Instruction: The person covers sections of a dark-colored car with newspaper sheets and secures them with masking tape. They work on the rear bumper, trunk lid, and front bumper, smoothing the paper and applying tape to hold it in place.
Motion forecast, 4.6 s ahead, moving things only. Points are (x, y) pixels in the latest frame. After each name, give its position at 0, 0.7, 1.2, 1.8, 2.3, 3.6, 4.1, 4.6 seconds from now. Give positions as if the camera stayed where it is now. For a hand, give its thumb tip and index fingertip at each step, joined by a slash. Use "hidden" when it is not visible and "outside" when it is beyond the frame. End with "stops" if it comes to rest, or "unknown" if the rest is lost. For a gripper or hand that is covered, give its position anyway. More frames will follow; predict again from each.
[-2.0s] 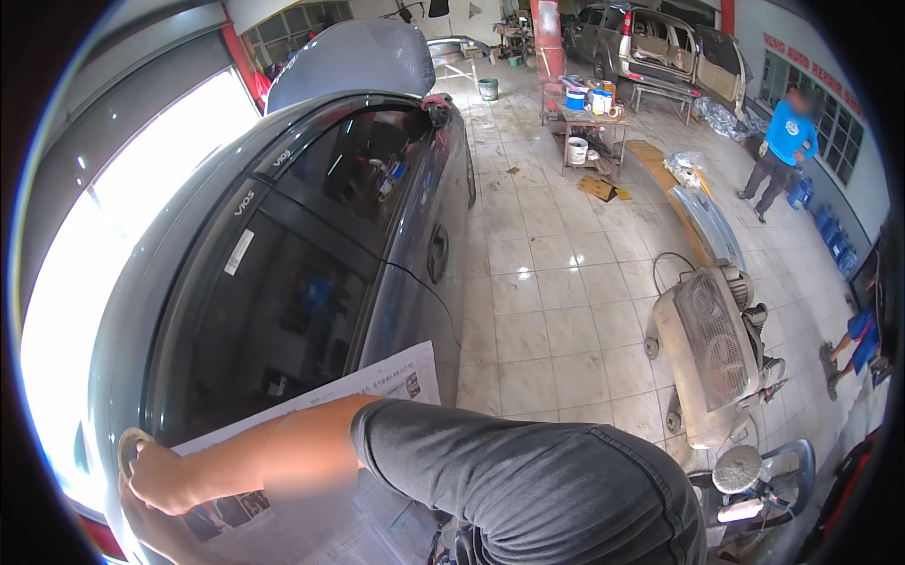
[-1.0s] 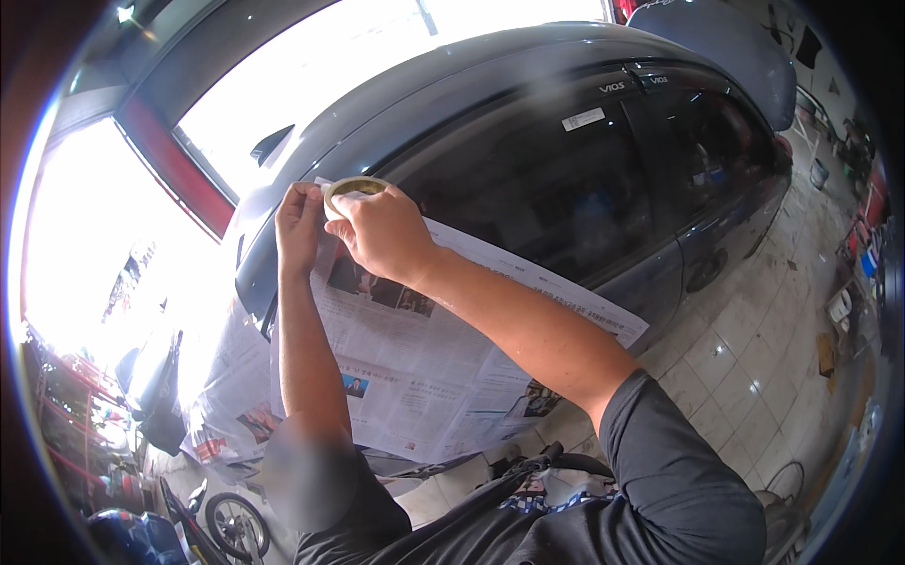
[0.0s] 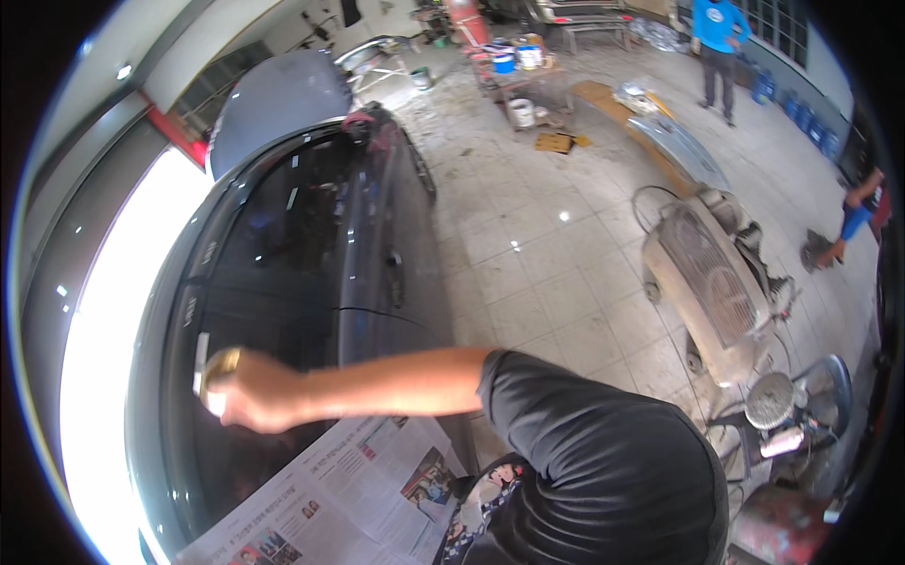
roll of masking tape: (218, 377) (365, 337) (194, 525) (197, 543) (332, 425) (409, 363) hidden hidden
newspaper sheet with photos and magenta ad: (346, 501) (404, 453) (359, 515) (353, 552) (317, 552) (322, 547) (348, 524) (347, 525)
left hand: (165, 514)/(162, 503) (181, 435)/(180, 426) (181, 525)/(181, 518) (185, 555)/(186, 552) (166, 542)/(166, 543) (165, 543)/(166, 548) (166, 552)/(168, 561) (173, 540)/(167, 557)
right hand: (223, 412)/(225, 405) (377, 366)/(370, 349) (227, 545)/(222, 540) (224, 561)/(224, 560) (328, 421)/(334, 415) (403, 370)/(394, 369) (409, 375)/(412, 368) (397, 382)/(404, 377)

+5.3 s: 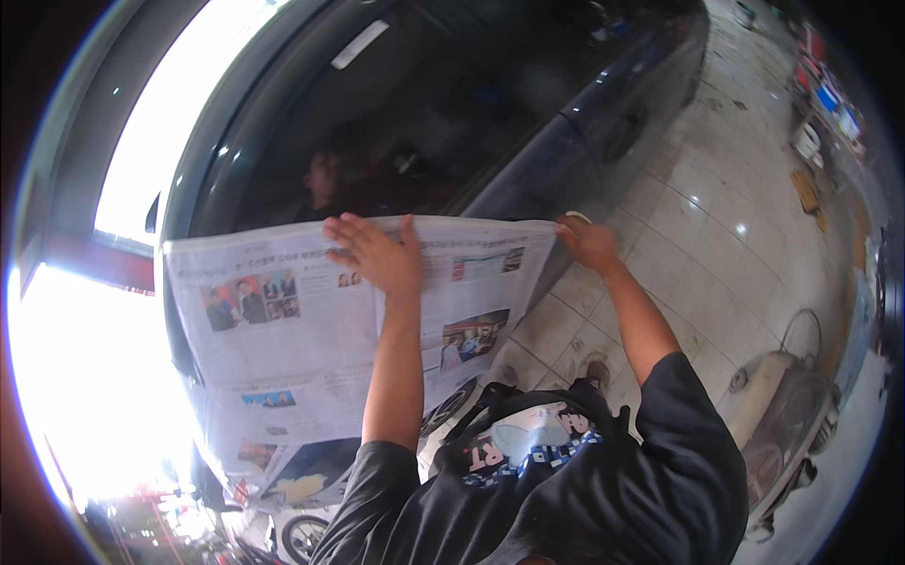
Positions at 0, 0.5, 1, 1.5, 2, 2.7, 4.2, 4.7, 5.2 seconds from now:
roll of masking tape: (577, 222) (590, 242) (602, 262) hidden hidden hidden hidden outside (393, 484)
newspaper sheet with photos and magenta ad: (361, 322) (372, 320) (370, 301) (563, 311) (601, 322) outside outside (381, 553) (322, 529)
left hand: (408, 216)/(341, 215) (402, 218)/(337, 219) (528, 255)/(537, 218) (585, 279)/(574, 267) (660, 270)/(655, 261) outside outside (318, 525)/(317, 521) (297, 524)/(295, 518)
right hand: (559, 232)/(563, 224) (566, 224)/(569, 227) (576, 259)/(574, 253) (594, 294)/(593, 285) (649, 370)/(669, 350) (663, 541)/(682, 513) outside (534, 562)/(561, 558) (371, 498)/(370, 489)

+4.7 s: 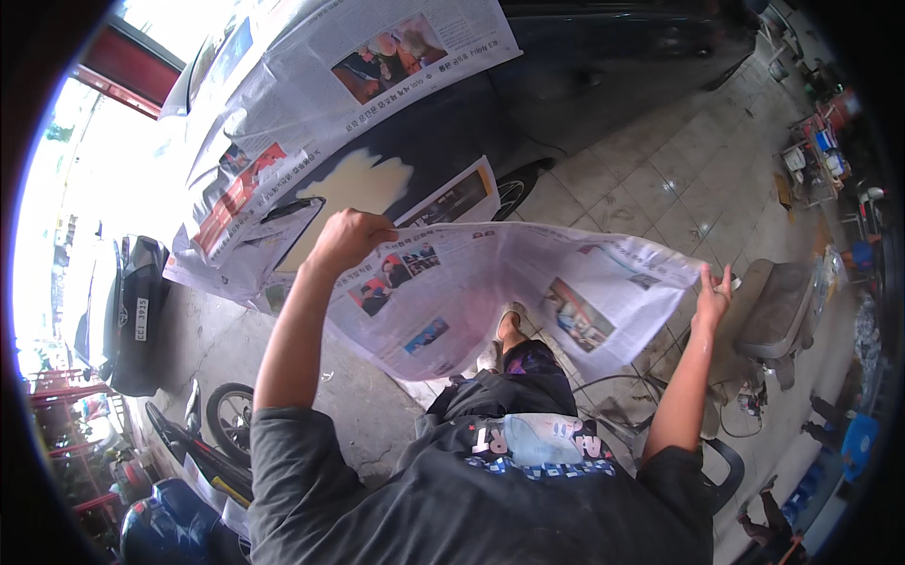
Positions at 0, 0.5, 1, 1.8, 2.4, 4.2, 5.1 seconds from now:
roll of masking tape: (731, 284) (523, 189) (491, 192) (481, 193) (499, 212) (454, 223) hidden
newspaper sheet with photos and magenta ad: (502, 290) (375, 274) (335, 257) (313, 230) (319, 224) (295, 214) (357, 204)
left hand: (389, 237)/(388, 231) (367, 211)/(361, 205) (382, 117)/(369, 105) (377, 115)/(356, 103) (361, 101)/(337, 86) (166, 266)/(158, 244) (410, 330)/(417, 304)
right hand: (710, 262)/(723, 264) (476, 214)/(479, 201) (450, 196)/(454, 198) (439, 186)/(445, 196) (457, 201)/(481, 206) (436, 204)/(447, 203) (520, 429)/(526, 429)

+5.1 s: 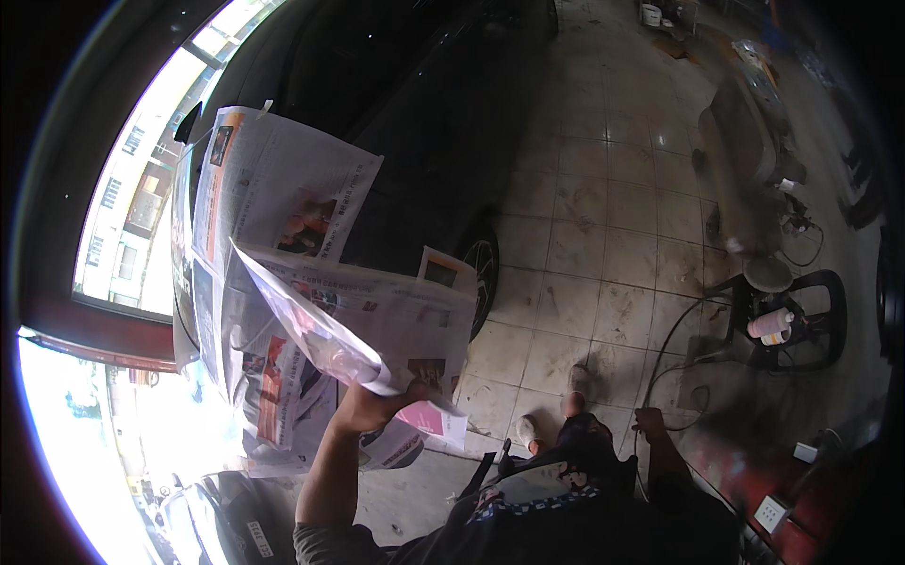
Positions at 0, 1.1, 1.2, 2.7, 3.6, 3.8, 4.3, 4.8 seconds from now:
roll of masking tape: hidden hidden hidden (515, 99) (570, 168) (580, 183) (587, 197) (592, 210)
newspaper sheet with photos and magenta ad: (353, 339) (417, 186) (417, 186) (393, 156) (387, 152) (387, 152) (384, 152) (468, 170)
left hand: (422, 392)/(418, 372) (340, 45)/(343, 49) (338, 50)/(340, 54) (313, 55)/(308, 50) (552, 163)/(546, 156) (576, 179)/(567, 174) (517, 150)/(510, 146) (480, 165)/(482, 156)
right hand: (626, 422)/(631, 419) (632, 322)/(635, 310) (622, 312)/(630, 295) (513, 99)/(508, 106) (557, 170)/(565, 138) (577, 189)/(580, 172) (585, 179)/(583, 180) (598, 207)/(593, 209)

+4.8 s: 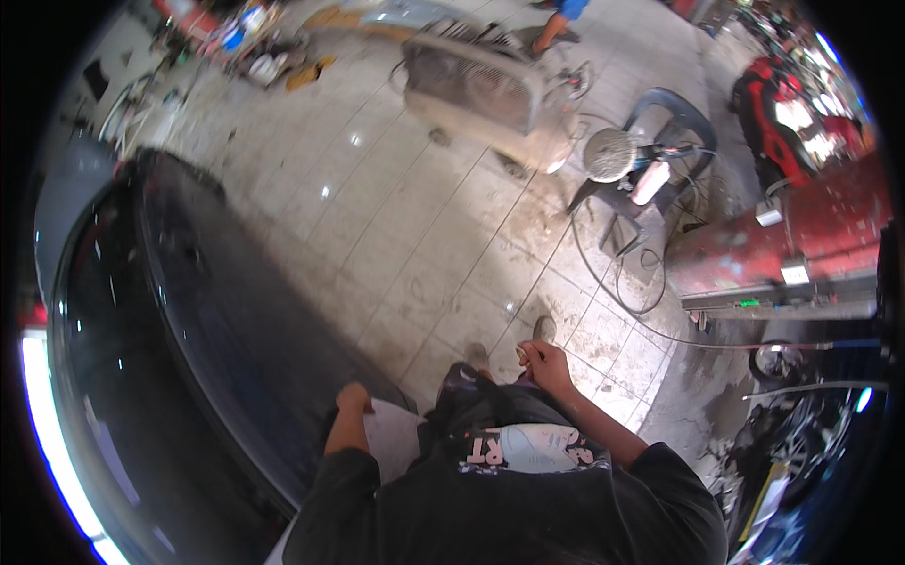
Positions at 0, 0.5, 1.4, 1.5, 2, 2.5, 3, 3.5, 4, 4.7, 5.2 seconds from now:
roll of masking tape: (525, 355) hidden hidden hidden hidden (753, 519) (776, 479) hidden hidden hidden hidden
newspaper sheet with photos and magenta ad: (389, 441) outside stops
newspaper sheet with teal and black ad: hidden (768, 504) (768, 504) (768, 504) (768, 504) (768, 504) (789, 475) (764, 517) (694, 465) (675, 422) (658, 298)
left hand: (372, 412)/(358, 401) (352, 392)/(338, 372) (654, 374)/(658, 362) (668, 368)/(671, 356) (713, 400)/(711, 390) (699, 419)/(691, 409) (721, 483)/(720, 473) (719, 527)/(700, 526) (681, 492)/(668, 494) (643, 455)/(638, 436) (643, 337)/(642, 305)
right hand: (526, 348)/(520, 350) (560, 375)/(555, 379) (742, 543)/(746, 541) (734, 515)/(736, 513) (789, 524)/(789, 526) (746, 505)/(761, 506) (765, 483)/(780, 470) (777, 492)/(786, 467) (727, 429)/(723, 427) (666, 441)/(661, 397) (630, 301)/(623, 307)

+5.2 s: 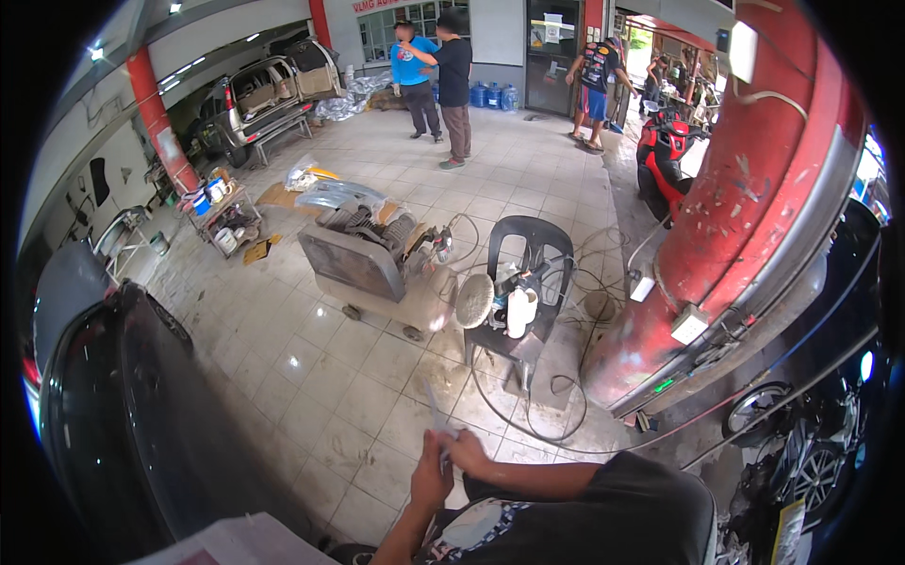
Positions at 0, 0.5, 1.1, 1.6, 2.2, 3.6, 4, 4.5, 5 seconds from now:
roll of masking tape: hidden (322, 336) (246, 271) (229, 219) (215, 201) (202, 179) (229, 150) (222, 146) hidden
newspaper sheet with teal and black ad: (440, 424) (308, 293) (225, 238) (216, 204) (202, 194) (193, 177) (192, 171) (180, 164) (182, 178)
left hand: (451, 462)/(432, 433) (320, 368)/(305, 343) (238, 281)/(235, 265) (219, 233)/(222, 228) (210, 214)/(212, 213) (192, 194)/(194, 195) (165, 209)/(165, 210) (138, 201)/(138, 205) (114, 229)/(114, 234)
right hand: (442, 432)/(447, 439) (306, 340)/(314, 338) (239, 274)/(244, 274) (222, 230)/(225, 229) (208, 210)/(211, 208) (194, 183)/(197, 183) (226, 153)/(229, 153) (220, 145)/(222, 147) (211, 160)/(216, 160)

